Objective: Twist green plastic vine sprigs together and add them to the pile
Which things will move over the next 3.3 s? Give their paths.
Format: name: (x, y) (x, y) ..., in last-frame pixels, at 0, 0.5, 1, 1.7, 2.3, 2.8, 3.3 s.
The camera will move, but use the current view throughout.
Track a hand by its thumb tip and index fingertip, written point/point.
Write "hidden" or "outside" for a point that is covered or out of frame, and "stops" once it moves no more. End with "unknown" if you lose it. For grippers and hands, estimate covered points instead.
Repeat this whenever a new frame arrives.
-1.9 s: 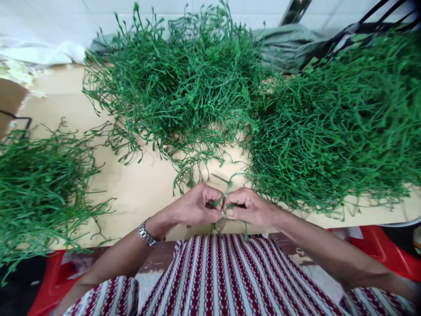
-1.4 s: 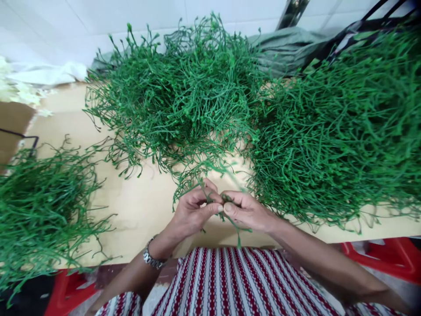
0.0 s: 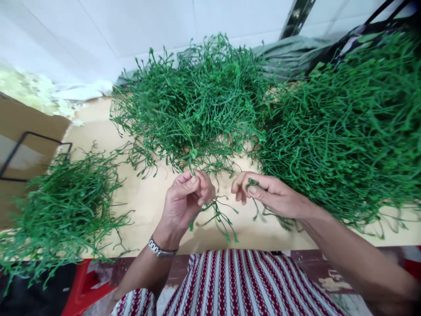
long green plastic vine sprig: (201, 189) (211, 173) (225, 188) (228, 201) (225, 194) (229, 199) (227, 199)
left hand: (204, 179)/(206, 190) (221, 174)/(224, 180) (226, 192)/(228, 192) (229, 211)/(225, 214) (226, 203)/(227, 204) (225, 206)/(224, 206) (221, 205)/(225, 209)
right hand: (247, 187)/(243, 196) (223, 191)/(224, 190) (228, 194)/(227, 200) (235, 209)/(244, 215) (230, 193)/(228, 202) (225, 203)/(230, 210) (229, 202)/(229, 207)

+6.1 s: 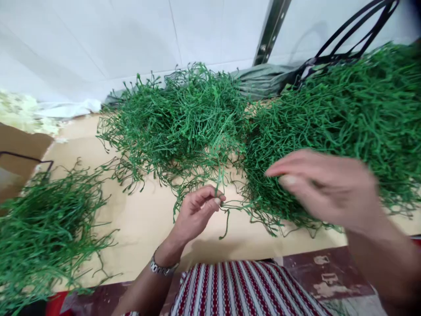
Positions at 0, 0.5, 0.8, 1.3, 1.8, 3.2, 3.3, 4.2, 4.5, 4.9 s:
long green plastic vine sprig: (218, 189) (221, 192) (217, 194) (218, 197) (218, 205) (222, 213) (220, 212) (200, 196) (203, 198) (200, 202)
left hand: (221, 200)/(221, 207) (220, 204)/(222, 208) (216, 205)/(216, 205) (217, 208)/(215, 208) (223, 217)/(215, 218) (225, 226)/(218, 233) (221, 225)/(215, 231) (211, 206)/(210, 207) (212, 208)/(212, 207) (212, 210)/(212, 208)

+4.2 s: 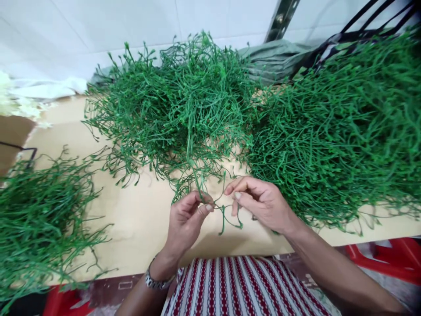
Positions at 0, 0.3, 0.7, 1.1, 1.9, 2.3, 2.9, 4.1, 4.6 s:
long green plastic vine sprig: (201, 193) (204, 196) (201, 200) (203, 202) (190, 197) (178, 195) (191, 184) (210, 202) (135, 219)
left hand: (213, 205)/(212, 205) (214, 207)/(215, 206) (215, 211)/(215, 208) (215, 205)/(213, 207) (203, 210)/(199, 213) (192, 209)/(185, 213) (205, 201)/(203, 204) (201, 216)/(201, 227) (131, 241)/(133, 244)
right hand: (236, 193)/(236, 201) (221, 213)/(215, 205) (215, 214)/(213, 214) (215, 215)/(217, 220) (238, 203)/(243, 203) (231, 210)/(231, 209) (214, 210)/(213, 214) (399, 73)/(404, 71) unknown

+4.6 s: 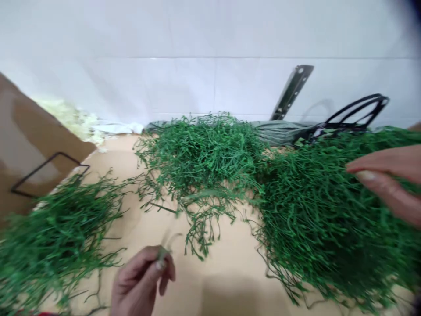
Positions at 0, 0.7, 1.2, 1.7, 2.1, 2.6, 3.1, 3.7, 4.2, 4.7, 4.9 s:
small bunch of green plastic sprigs: hidden hidden (141, 194) (198, 160) (334, 141) (257, 270) (209, 285) (234, 290) stops
branched green plastic vine sprig: hidden hidden hidden hidden hidden hidden (234, 233) (234, 233) (229, 270) (227, 251) (237, 240)
left hand: (162, 259)/(162, 263) (29, 237)/(28, 228) (116, 213)/(126, 205) (165, 197)/(166, 183) (204, 217)/(205, 192) (195, 185)/(193, 169) (180, 228)/(181, 233) (208, 243)/(213, 247) (196, 273)/(206, 274) (199, 263)/(205, 262) (194, 237)/(204, 228)

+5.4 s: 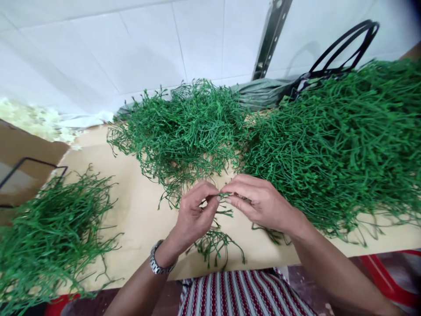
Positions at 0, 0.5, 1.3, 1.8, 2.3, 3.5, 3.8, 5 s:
branched green plastic vine sprig: (221, 198) (220, 207) (223, 212) (221, 212) (222, 215) (213, 192) (216, 194) (216, 206)
left hand: (220, 198)/(223, 201) (227, 211)/(227, 210) (222, 210)/(224, 209) (221, 210)/(217, 206) (219, 213)/(227, 221) (210, 187)/(210, 187) (219, 179)/(220, 178) (217, 205)/(217, 209)
right hand: (228, 199)/(221, 195) (231, 208)/(228, 211) (227, 204)/(221, 201) (225, 213)/(218, 205) (228, 214)/(228, 218) (377, 82)/(364, 85) (299, 143)/(284, 144) (221, 198)/(217, 196)

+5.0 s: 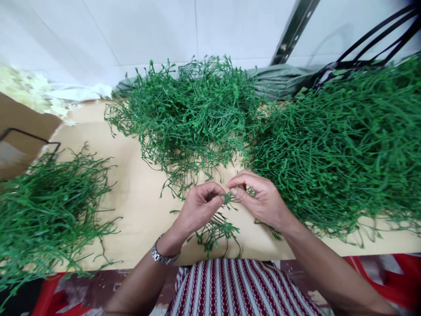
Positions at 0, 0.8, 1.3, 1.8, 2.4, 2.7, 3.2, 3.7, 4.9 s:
branched green plastic vine sprig: (226, 198) (225, 196) (218, 192) (225, 199) (225, 204) (225, 206) (223, 211) (215, 199) (227, 196)
left hand: (226, 198)/(226, 201) (225, 194)/(224, 195) (212, 185)/(211, 187) (224, 197)/(221, 201) (228, 206)/(222, 206) (231, 208)/(227, 211) (221, 218)/(221, 219) (218, 204)/(216, 209) (224, 197)/(226, 200)
right hand: (232, 190)/(227, 188) (226, 195)/(233, 203) (235, 188)/(241, 200) (227, 198)/(226, 198) (225, 206)/(226, 205) (227, 205)/(229, 206) (227, 211)/(231, 216) (231, 202)/(233, 211) (229, 198)/(231, 201)

